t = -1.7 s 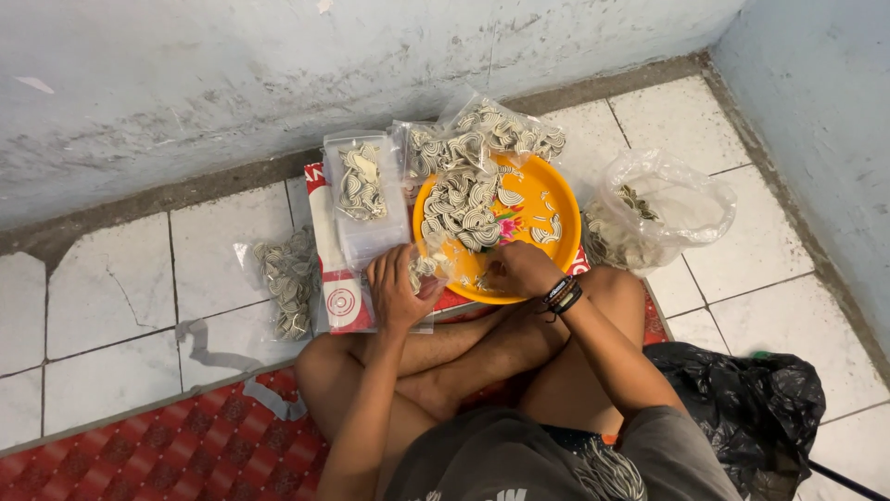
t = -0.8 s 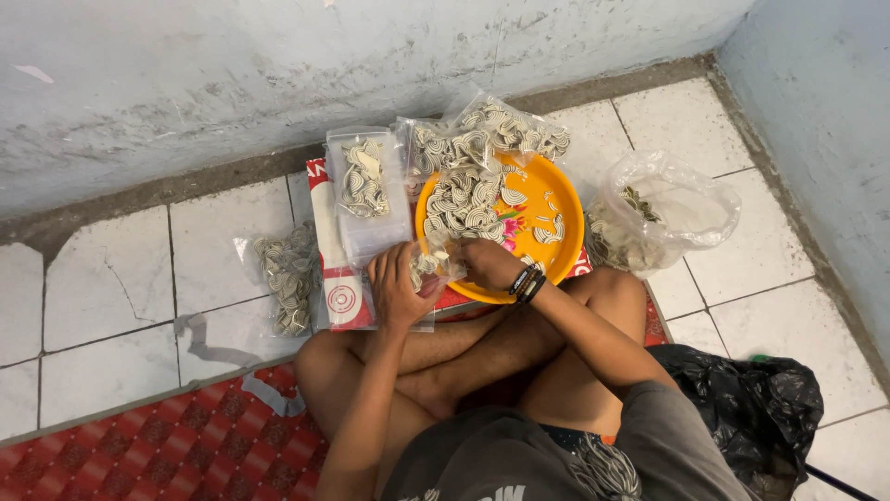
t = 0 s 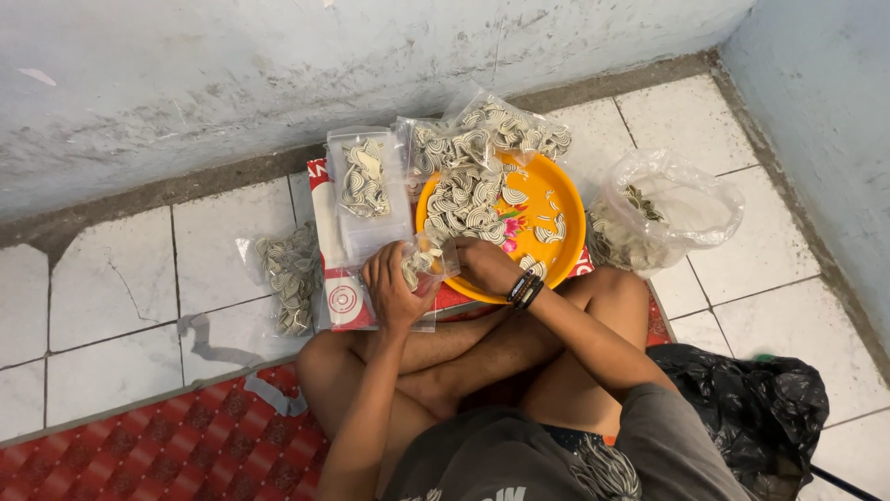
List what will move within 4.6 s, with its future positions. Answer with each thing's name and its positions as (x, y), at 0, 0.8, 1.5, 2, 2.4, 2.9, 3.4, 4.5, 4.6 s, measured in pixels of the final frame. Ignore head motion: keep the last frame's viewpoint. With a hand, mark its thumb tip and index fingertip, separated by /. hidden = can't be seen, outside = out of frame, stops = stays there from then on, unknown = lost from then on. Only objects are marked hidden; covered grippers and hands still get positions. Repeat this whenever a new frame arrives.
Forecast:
right hand: (457, 273)/(448, 265) (461, 282)/(462, 273) (461, 283)/(462, 276) (468, 281)/(468, 274) (473, 268)/(479, 266) (482, 265)/(482, 257) (457, 230)/(459, 217) (467, 240)/(479, 228) (484, 242)/(491, 233)

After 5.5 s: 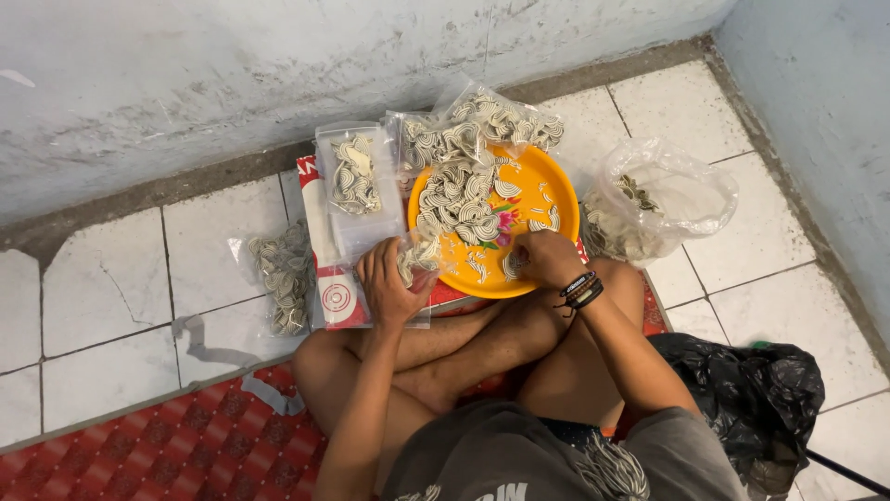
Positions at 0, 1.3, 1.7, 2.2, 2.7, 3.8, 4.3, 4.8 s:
right hand: (524, 269)/(522, 254) (482, 257)/(481, 250) (463, 250)/(459, 242) (459, 261)/(455, 257) (502, 259)/(500, 253) (452, 239)/(446, 234) (449, 251)/(444, 244) (471, 254)/(471, 246)

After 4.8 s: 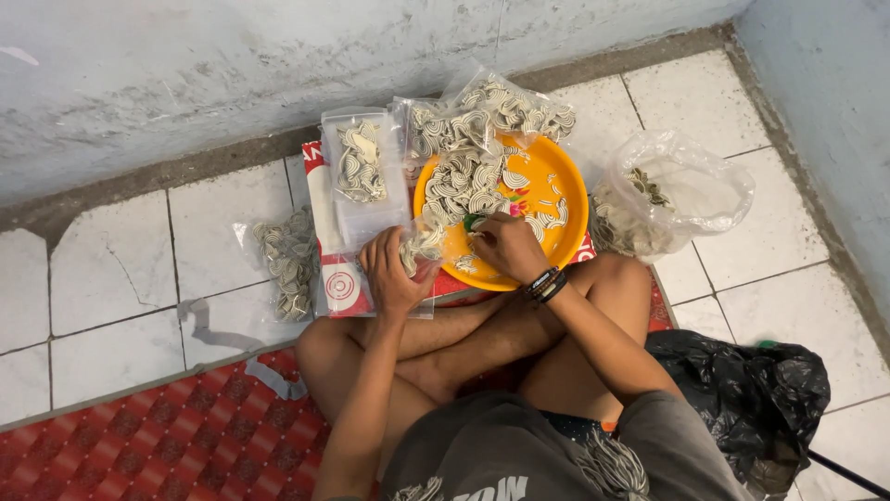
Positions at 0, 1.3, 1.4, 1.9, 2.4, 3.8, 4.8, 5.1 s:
small clear plastic snack bag: (424, 242) (424, 242) (425, 243) (424, 245) (425, 245) (417, 246) (387, 250) (402, 253)
left hand: (444, 262)/(403, 228) (444, 263)/(403, 229) (444, 263)/(403, 229) (444, 263)/(402, 228) (445, 262)/(403, 228) (436, 261)/(392, 223) (414, 255)/(359, 237) (423, 261)/(371, 235)
right hand: (476, 244)/(476, 236) (466, 264)/(471, 257) (468, 266)/(475, 260) (463, 270)/(463, 261) (460, 261)/(456, 253) (486, 223)/(479, 217) (526, 239)/(521, 232) (521, 239)/(515, 232)

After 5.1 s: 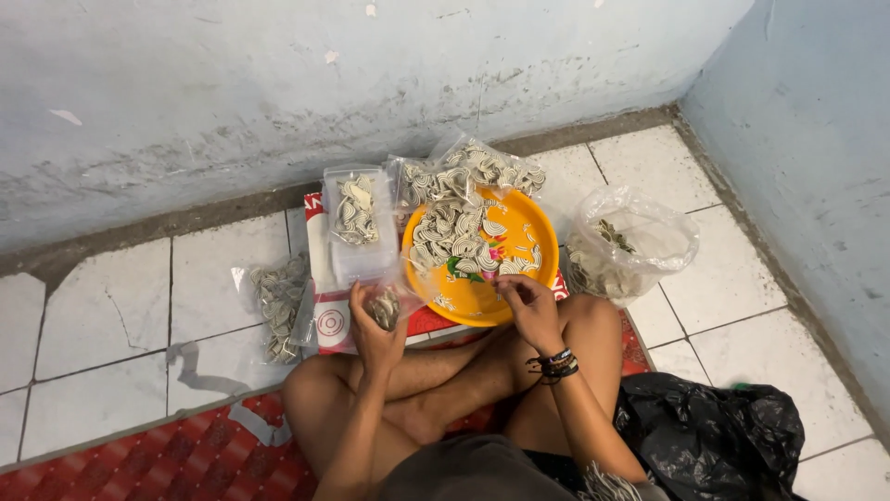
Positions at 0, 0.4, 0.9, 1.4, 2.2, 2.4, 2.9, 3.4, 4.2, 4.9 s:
small clear plastic snack bag: (388, 299) (396, 291) (406, 300) (417, 294) (391, 305) (390, 308) (403, 312) (411, 308) (411, 295) (391, 272)
left hand: (408, 307)/(359, 282) (406, 295)/(389, 267) (397, 295)/(396, 285) (431, 302)/(404, 268) (386, 314)/(375, 281) (397, 321)/(380, 288) (424, 327)/(413, 294) (423, 313)/(408, 280) (464, 315)/(417, 271) (394, 293)/(379, 257)
right hand: (498, 284)/(493, 278) (459, 301)/(465, 272) (416, 336)/(428, 278) (424, 339)/(434, 285) (439, 320)/(428, 306) (439, 320)/(428, 308) (449, 323)/(438, 316) (457, 319)/(453, 312) (458, 318)/(446, 291) (467, 280)/(468, 261)

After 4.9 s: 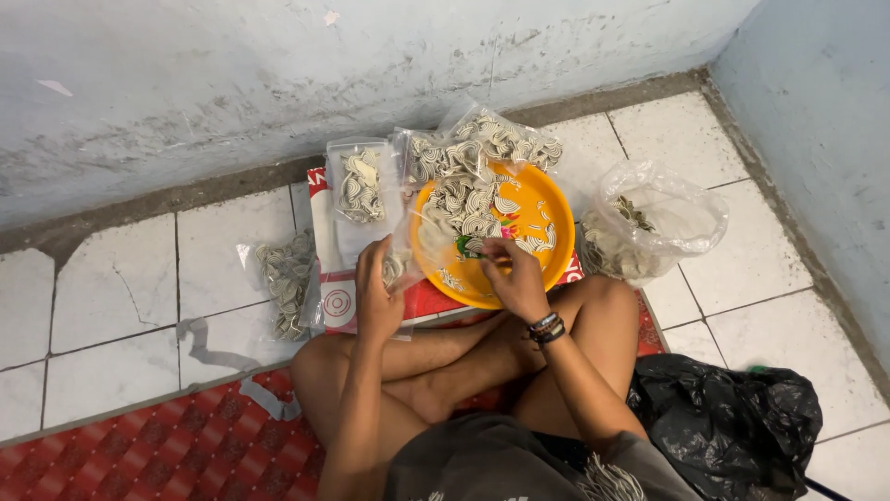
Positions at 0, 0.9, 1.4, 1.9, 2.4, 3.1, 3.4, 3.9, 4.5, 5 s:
small clear plastic snack bag: (405, 255) (419, 259) (421, 255) (418, 254) (416, 257) (420, 256) (424, 259) (431, 256) (433, 253) (423, 253)
left hand: (407, 275)/(393, 239) (436, 280)/(400, 247) (436, 278)/(401, 245) (430, 276)/(396, 248) (425, 278)/(396, 252) (427, 280)/(397, 254) (433, 286)/(400, 258) (438, 287)/(406, 257) (438, 284)/(408, 252) (429, 283)/(401, 253)
right hand: (483, 264)/(485, 244) (489, 229)/(490, 220) (464, 234)/(463, 220) (478, 228)/(477, 220) (467, 233)/(468, 221) (476, 231)/(474, 210) (473, 209)/(474, 185) (455, 220)/(456, 195) (460, 225)/(460, 215) (488, 232)/(483, 218)

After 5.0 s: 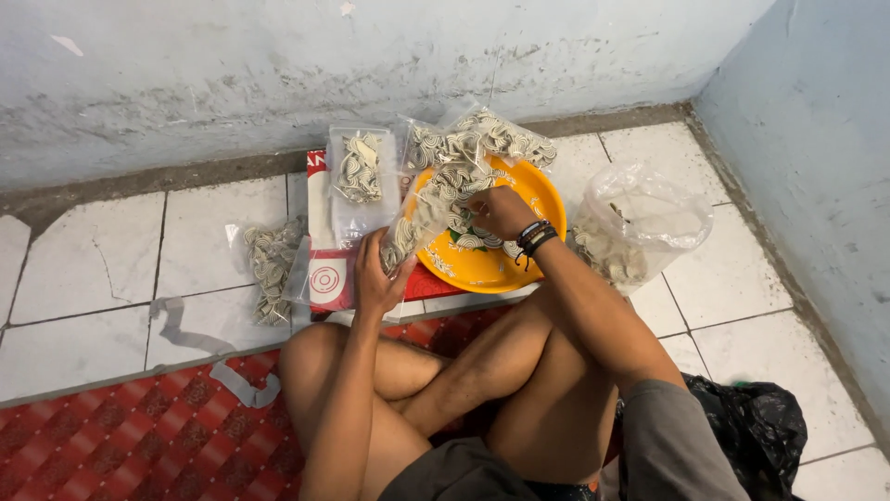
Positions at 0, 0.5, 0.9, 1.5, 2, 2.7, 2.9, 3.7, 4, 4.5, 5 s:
round spiral-striped cracker: hidden hidden (462, 197) (430, 209) (407, 232) (406, 232) (407, 233) (401, 233) hidden hidden hidden
right hand: (475, 220)/(471, 208) (458, 229)/(453, 210) (470, 207)/(472, 187) (456, 207)/(452, 182) (471, 206)/(469, 192) (425, 232)/(422, 220) (437, 228)/(439, 223) (446, 234)/(443, 226) (437, 238)/(436, 229) (426, 231)/(424, 215) (428, 250)/(430, 230)

